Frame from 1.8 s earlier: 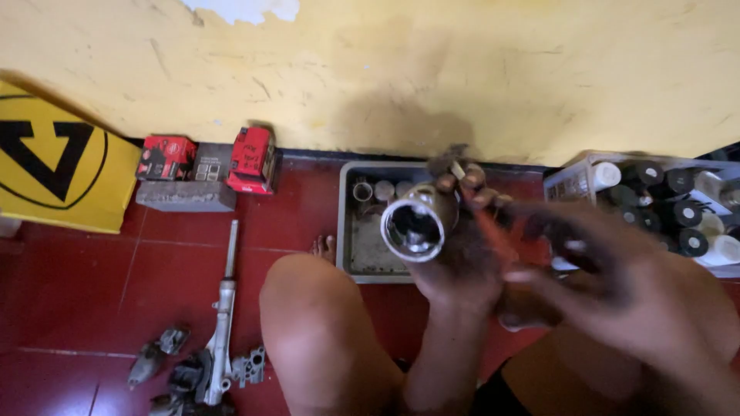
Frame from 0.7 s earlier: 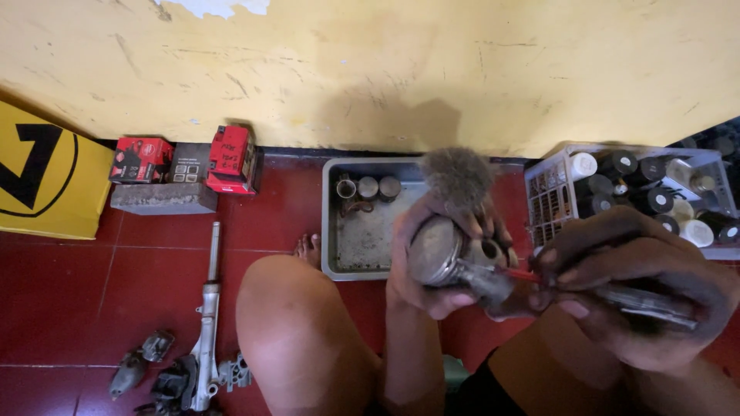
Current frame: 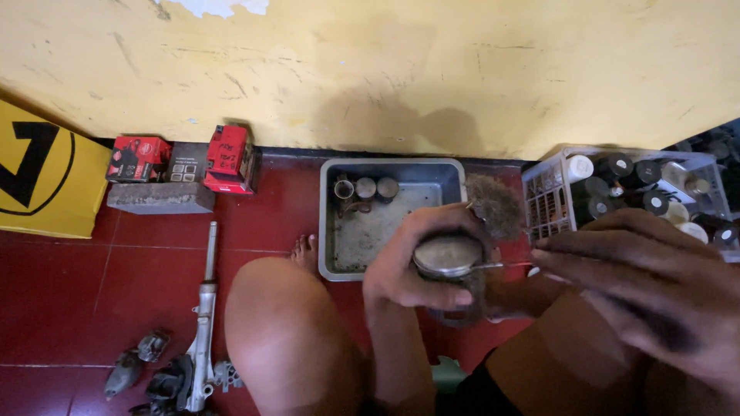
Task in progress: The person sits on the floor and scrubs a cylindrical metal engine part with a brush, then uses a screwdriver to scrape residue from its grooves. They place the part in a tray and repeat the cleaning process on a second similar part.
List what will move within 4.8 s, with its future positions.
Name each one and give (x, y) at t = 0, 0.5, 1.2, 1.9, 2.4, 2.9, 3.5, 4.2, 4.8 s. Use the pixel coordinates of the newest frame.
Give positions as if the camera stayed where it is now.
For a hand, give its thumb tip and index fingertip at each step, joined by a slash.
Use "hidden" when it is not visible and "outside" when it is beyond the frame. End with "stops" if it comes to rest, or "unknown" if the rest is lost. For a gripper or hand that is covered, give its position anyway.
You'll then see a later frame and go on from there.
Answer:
metal piston: (451, 268) (451, 276) (464, 228) (449, 225) (450, 252) (461, 245) (467, 265) (461, 251) (461, 224)
orange-handled paintbrush: (491, 208) (495, 215) (465, 154) (416, 151) (454, 164) (468, 171) (493, 186) (479, 166) (409, 156)
small red and clear screwdriver: (526, 265) (533, 278) (601, 186) (518, 256) (510, 265) (539, 258) (523, 269) (547, 221) (544, 285)
left hand: (469, 300)/(486, 255) (469, 302)/(482, 262) (476, 262)/(468, 190) (472, 252)/(452, 191) (421, 254)/(472, 215) (479, 240)/(483, 220) (471, 245)/(491, 236) (412, 231)/(483, 215) (488, 270)/(450, 195)
right hand: (574, 292)/(537, 260) (558, 288)/(519, 269) (621, 220)/(609, 193) (528, 274)/(503, 237) (521, 273)/(500, 246) (551, 281)/(517, 247) (554, 280)/(511, 255) (565, 247)/(551, 212) (521, 298)/(512, 257)

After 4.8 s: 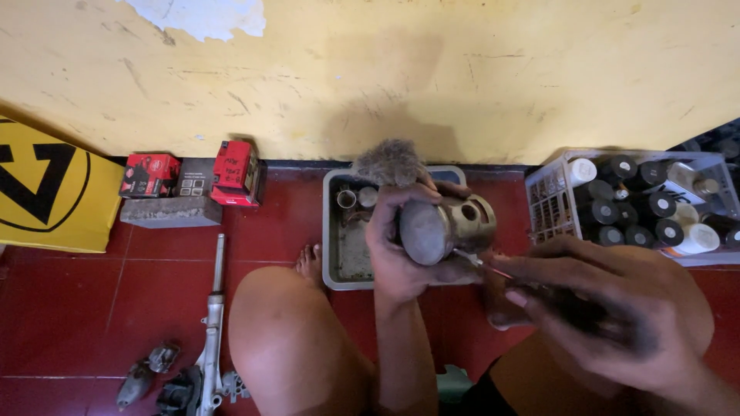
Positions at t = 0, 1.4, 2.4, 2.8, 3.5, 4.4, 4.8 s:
metal piston: (445, 229) (412, 267) (404, 254) (393, 240) (399, 236) (450, 247) (365, 216)
orange-handled paintbrush: (393, 165) (406, 181) (463, 207) (485, 254) (451, 242) (492, 274) (445, 269)
small red and clear screwdriver: (526, 287) (544, 212) (531, 219) hidden hidden hidden (496, 307)
left hand: (472, 273)/(434, 201) (378, 266)/(415, 227) (357, 233)/(399, 213) (362, 239)/(388, 197) (355, 221)/(390, 191) (405, 219)/(433, 204) (326, 200)/(345, 187)
right hand: (506, 300)/(494, 260) (536, 233)/(544, 201) (495, 231)/(487, 249) (522, 290)/(520, 243) (478, 280)/(469, 245) (474, 284)/(471, 278) (472, 301)/(462, 277)

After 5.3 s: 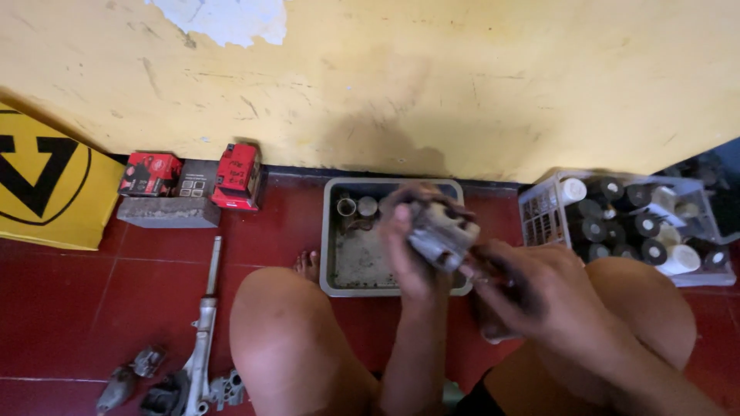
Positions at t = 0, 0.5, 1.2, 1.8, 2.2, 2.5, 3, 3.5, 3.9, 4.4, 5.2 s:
metal piston: (442, 232) (376, 216) (425, 227) (447, 202) (471, 211) (506, 229) (504, 233) (458, 224) (461, 257) (461, 239) (434, 236)
orange-handled paintbrush: (483, 261) (473, 251) (472, 244) (546, 191) (550, 234) (590, 251) (556, 277) (603, 262) (583, 267) (548, 276) (559, 214)
small red and clear screwdriver: hidden hidden hidden (684, 252) hidden hidden hidden hidden hidden hidden (523, 181)
left hand: (402, 210)/(425, 199) (339, 192)/(360, 182) (382, 220)/(414, 186) (480, 211)/(436, 164) (503, 244)/(481, 174) (526, 260)/(520, 186) (521, 265)/(521, 187) (494, 244)/(454, 176) (459, 256)/(468, 219) (449, 218)/(462, 198) (379, 202)/(420, 180)
right hand: (472, 276)/(479, 271) (498, 277)/(500, 267) (489, 276)/(485, 233) (579, 236)/(585, 213) (601, 240)/(591, 244) (520, 235)/(524, 225) (509, 262)/(510, 249) (540, 232)/(547, 221) (513, 250)/(523, 235) (489, 277)/(495, 232) (464, 236)/(485, 218)

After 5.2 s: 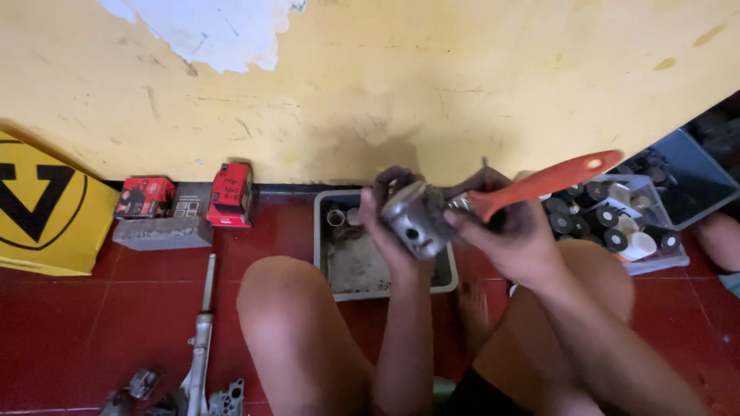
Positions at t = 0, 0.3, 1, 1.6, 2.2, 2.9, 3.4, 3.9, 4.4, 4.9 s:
metal piston: (416, 220) (399, 201) (452, 161) (401, 186) (405, 188) (431, 174) (416, 170) (423, 186) (430, 184) (393, 171)
orange-handled paintbrush: (515, 193) (453, 174) (522, 134) (482, 146) (486, 134) (462, 143) (466, 143) (467, 147) (465, 143) (434, 131)
small red and clear screwdriver: (484, 169) (494, 151) (513, 112) (480, 120) (507, 119) (482, 132) (483, 133) (484, 136) (482, 133) (447, 131)
left hand: (369, 193)/(402, 175) (357, 183)/(386, 174) (438, 116)/(455, 129) (388, 156)/(413, 151) (392, 178)/(405, 162) (432, 153)/(442, 116) (401, 148)/(422, 126) (408, 162)/(421, 127) (416, 162)/(431, 123) (363, 144)/(385, 134)
right hand: (441, 219)/(458, 202) (416, 197)/(433, 192) (462, 142)/(481, 138) (444, 145)/(455, 141) (467, 136)/(475, 136) (448, 147)/(458, 158) (448, 138)/(457, 152) (451, 145)/(458, 147) (446, 138)/(454, 146) (428, 155)/(427, 158)

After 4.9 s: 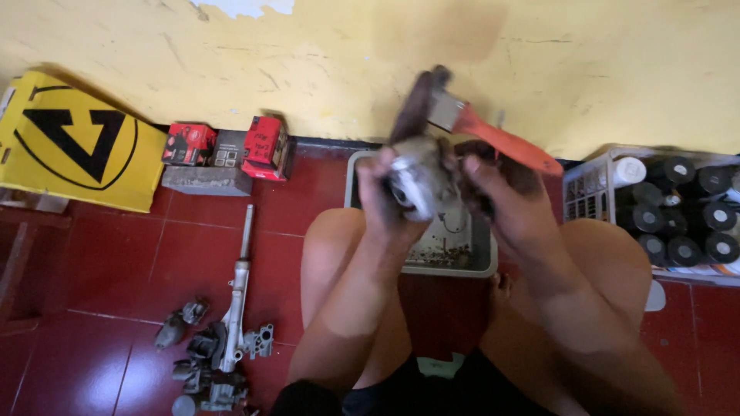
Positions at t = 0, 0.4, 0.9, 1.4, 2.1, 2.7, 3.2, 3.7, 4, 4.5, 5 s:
metal piston: (419, 178) (372, 157) (400, 157) (434, 161) (439, 168) (434, 164) (426, 156) (438, 169) (421, 166) (426, 168) (417, 166)
orange-handled paintbrush: (480, 128) (421, 117) (442, 148) (484, 163) (469, 146) (450, 132) (435, 119) (419, 111) (422, 122) (428, 122) (439, 126)
small red and clear screwdriver: (501, 125) (474, 209) (446, 182) (521, 179) (477, 216) (466, 216) (501, 209) (491, 219) (489, 207) (462, 212) (532, 211)
left hand: (382, 143)/(414, 125) (335, 132)/(365, 97) (349, 121)/(413, 108) (411, 131)/(434, 130) (406, 140)/(433, 145) (399, 138)/(420, 141) (386, 133)/(418, 122) (406, 148)/(434, 112) (387, 145)/(418, 107) (388, 144)/(423, 109) (379, 141)/(396, 142)
right hand: (470, 157)/(468, 157) (467, 226)/(455, 183) (451, 210)/(444, 167) (507, 178)/(542, 170) (458, 210)/(467, 192) (448, 213)/(460, 197) (491, 213)/(509, 206) (461, 213)/(471, 199) (468, 214)/(481, 199) (450, 224)/(457, 203) (553, 190)/(566, 191)

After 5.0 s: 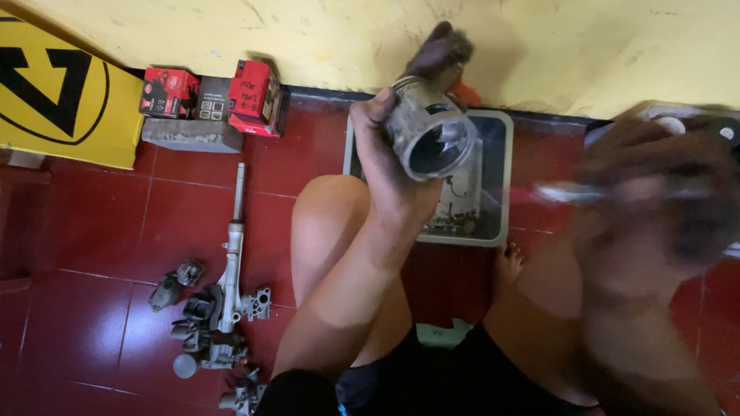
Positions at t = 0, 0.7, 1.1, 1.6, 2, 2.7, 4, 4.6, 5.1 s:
metal piston: (428, 129) (419, 137) (403, 141) (429, 148) (422, 106) (436, 112) (477, 141) (425, 132) hidden
orange-handled paintbrush: (458, 79) (508, 121) (508, 199) (472, 169) (465, 126) (467, 132) (520, 151) (590, 91) (569, 100)
small red and clear screwdriver: (572, 193) hidden hidden hidden hidden hidden hidden outside (714, 128)
left hand: (381, 97)/(403, 98) (398, 97)/(427, 101) (364, 96)/(384, 85) (409, 115)/(431, 106) (383, 74)/(408, 71) (424, 84)/(432, 85) (455, 105)/(464, 114) (466, 145)/(452, 128) (457, 146)/(451, 126)
right hand: (604, 169)/(621, 170) (494, 149)/(522, 107) (527, 233)/(525, 198) (464, 200)/(481, 173) (488, 164)/(507, 136) (480, 155)/(498, 139) (551, 180)/(569, 158) (636, 147)/(656, 165) (610, 143)/(615, 178)

